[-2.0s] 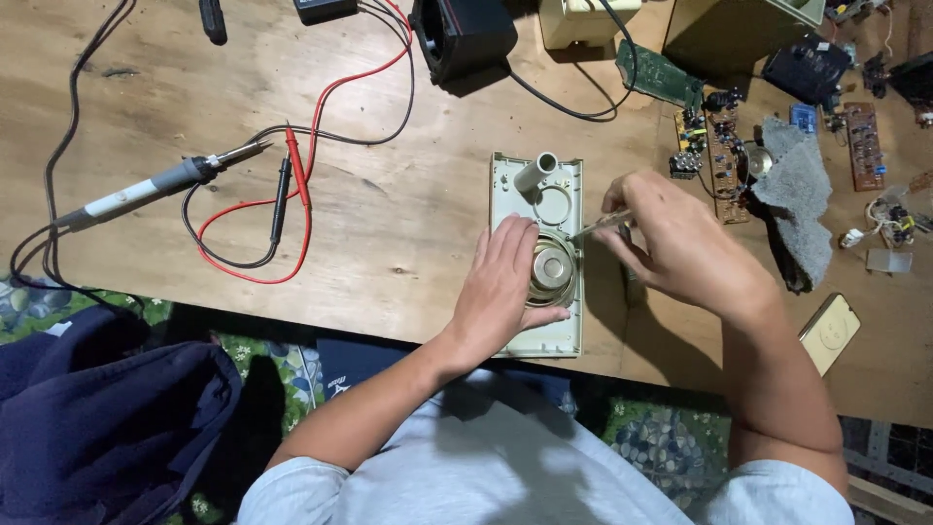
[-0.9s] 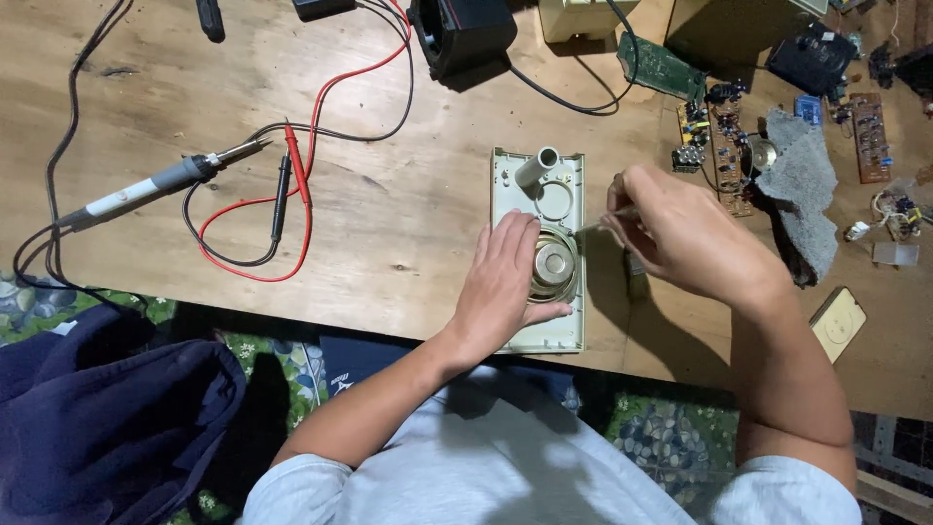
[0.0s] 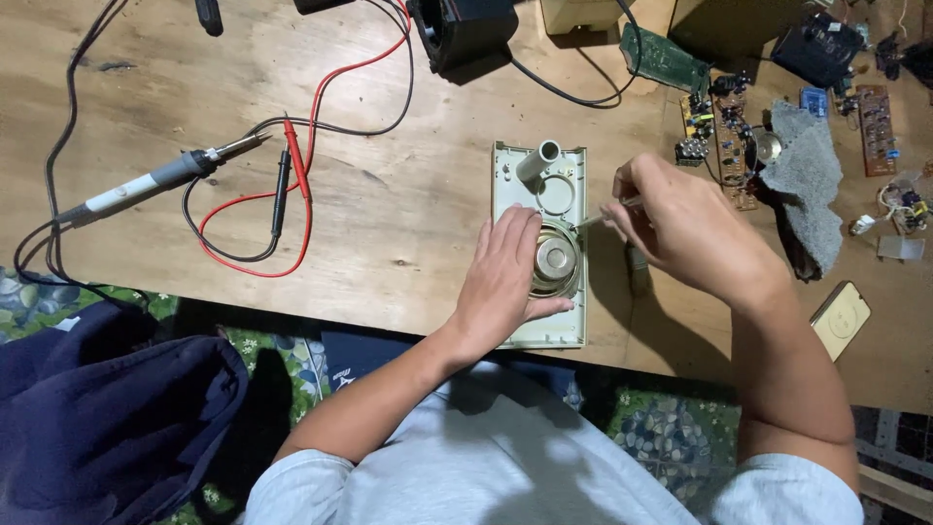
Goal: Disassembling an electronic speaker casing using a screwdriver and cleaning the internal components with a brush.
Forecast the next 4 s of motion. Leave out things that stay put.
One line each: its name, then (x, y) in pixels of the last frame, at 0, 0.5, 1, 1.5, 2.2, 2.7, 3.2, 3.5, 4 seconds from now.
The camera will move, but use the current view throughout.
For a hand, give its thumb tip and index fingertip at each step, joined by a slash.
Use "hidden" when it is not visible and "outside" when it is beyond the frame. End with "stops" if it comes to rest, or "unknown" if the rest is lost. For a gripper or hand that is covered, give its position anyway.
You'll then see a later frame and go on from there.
clear-handled screwdriver with brass cap: (609, 214) (609, 216) (613, 212) (612, 215) (671, 180) (594, 239) (596, 226) (610, 221) (633, 260)
left hand: (572, 305)/(539, 218) (573, 306)/(539, 218) (572, 306)/(539, 219) (574, 305)/(539, 219) (569, 308)/(538, 219) (567, 307)/(539, 217) (569, 307)/(539, 217) (567, 307)/(539, 217) (568, 289)/(555, 228)
right hand: (607, 210)/(627, 196) (601, 229)/(615, 208) (610, 216)/(626, 201) (608, 226)/(617, 209) (641, 182)/(641, 177) (576, 239)/(576, 234) (578, 229)/(574, 213) (592, 225)/(584, 207) (613, 260)/(600, 245)

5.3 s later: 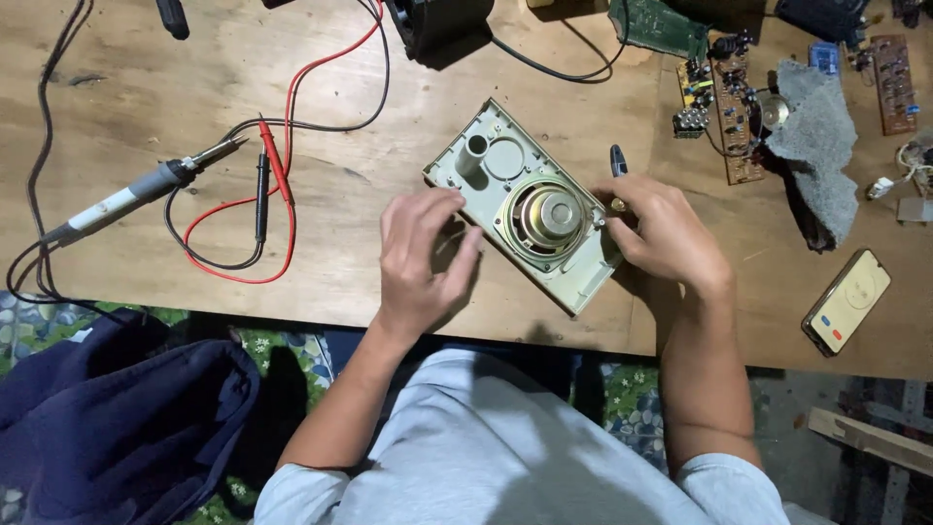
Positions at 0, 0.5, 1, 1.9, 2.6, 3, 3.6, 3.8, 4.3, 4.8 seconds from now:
clear-handled screwdriver with brass cap: (617, 206) (635, 181) (646, 203) (637, 197) (632, 199) (632, 201) (631, 193) (628, 193) (630, 177) (632, 187)
left hand: (478, 229)/(465, 199) (562, 253)/(563, 181) (567, 274)/(567, 182) (541, 308)/(569, 185) (544, 296)/(564, 187) stops
right hand: (612, 220)/(592, 192) (619, 185)/(605, 169) (657, 184)/(656, 192) (649, 169)/(654, 191) (642, 174)/(647, 187) (640, 180)/(647, 191) (637, 185)/(643, 181) (630, 185)/(650, 173) (626, 185)/(636, 170) (654, 126)/(654, 189)

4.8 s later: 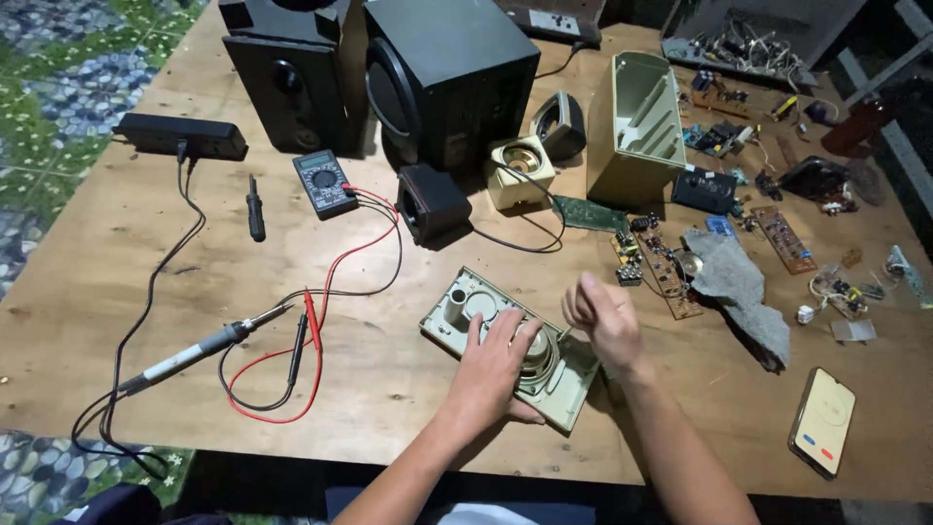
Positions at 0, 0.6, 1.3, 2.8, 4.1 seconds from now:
right hand: (585, 277)/(597, 321) (585, 297)/(604, 337) (616, 274)/(608, 318) (615, 269)/(594, 300) (580, 288)/(587, 313)

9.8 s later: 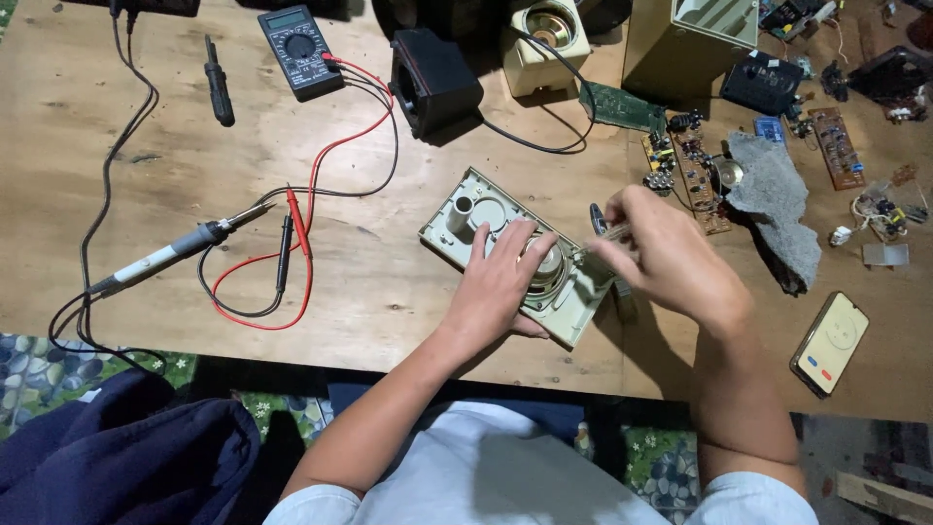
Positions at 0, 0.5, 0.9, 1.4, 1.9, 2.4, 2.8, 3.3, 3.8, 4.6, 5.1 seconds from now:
beige speaker front panel with driver: (518, 258) (517, 257) (516, 257) (517, 257) (515, 257) (515, 256) (518, 256) (518, 258) (517, 255) (509, 286) (489, 273)
clear-handled screwdriver with brass cap: (608, 236) (605, 238) (649, 211) (617, 240) (592, 262) (594, 263) (594, 261) (640, 196) (633, 180) hidden hidden
left hand: (533, 340)/(554, 236) (535, 341)/(553, 238) (534, 341)/(551, 240) (535, 342)/(553, 240) (534, 340)/(554, 238) (537, 339)/(555, 236) (536, 340)/(554, 236) (535, 340)/(554, 238) (537, 341)/(554, 236) (558, 355)/(527, 255) (535, 332)/(509, 291)
right hand: (600, 241)/(608, 226) (603, 240)/(607, 222) (650, 214)/(635, 205) (576, 264)/(577, 260) (572, 263)/(570, 259) (573, 263)/(573, 258) (572, 264)/(573, 259) (612, 201)/(612, 195) (612, 188)/(614, 170) (587, 285)/(573, 238) (554, 234)/(528, 204)

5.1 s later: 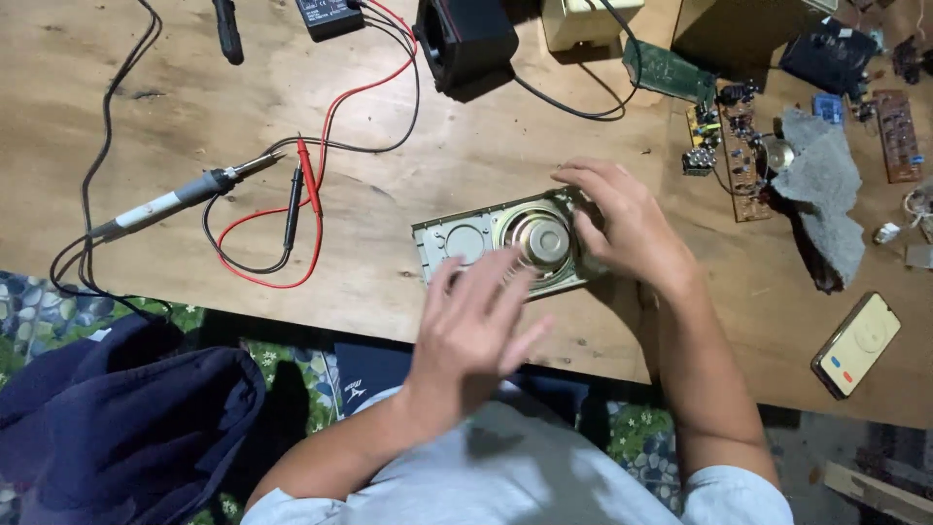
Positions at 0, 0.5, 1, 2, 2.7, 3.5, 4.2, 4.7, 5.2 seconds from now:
beige speaker front panel with driver: (507, 246) (510, 257) (596, 216) (666, 215) (466, 280) (484, 274) stops
clear-handled screwdriver with brass cap: hidden hidden hidden hidden hidden (559, 214) (551, 214) (541, 219) (539, 222)
left hand: (556, 316)/(531, 271) (489, 292)/(464, 278) (561, 189)/(556, 216) (658, 186)/(640, 213) (486, 306)/(472, 267) (524, 275)/(498, 231) stops
right hand: (582, 210)/(557, 175) (531, 267)/(529, 220) (621, 182)/(621, 164) (704, 172)/(703, 156) (472, 284)/(479, 268) (582, 184)/(583, 183) (571, 186)/(573, 190) (557, 186)/(545, 190) (532, 205)/(551, 211)

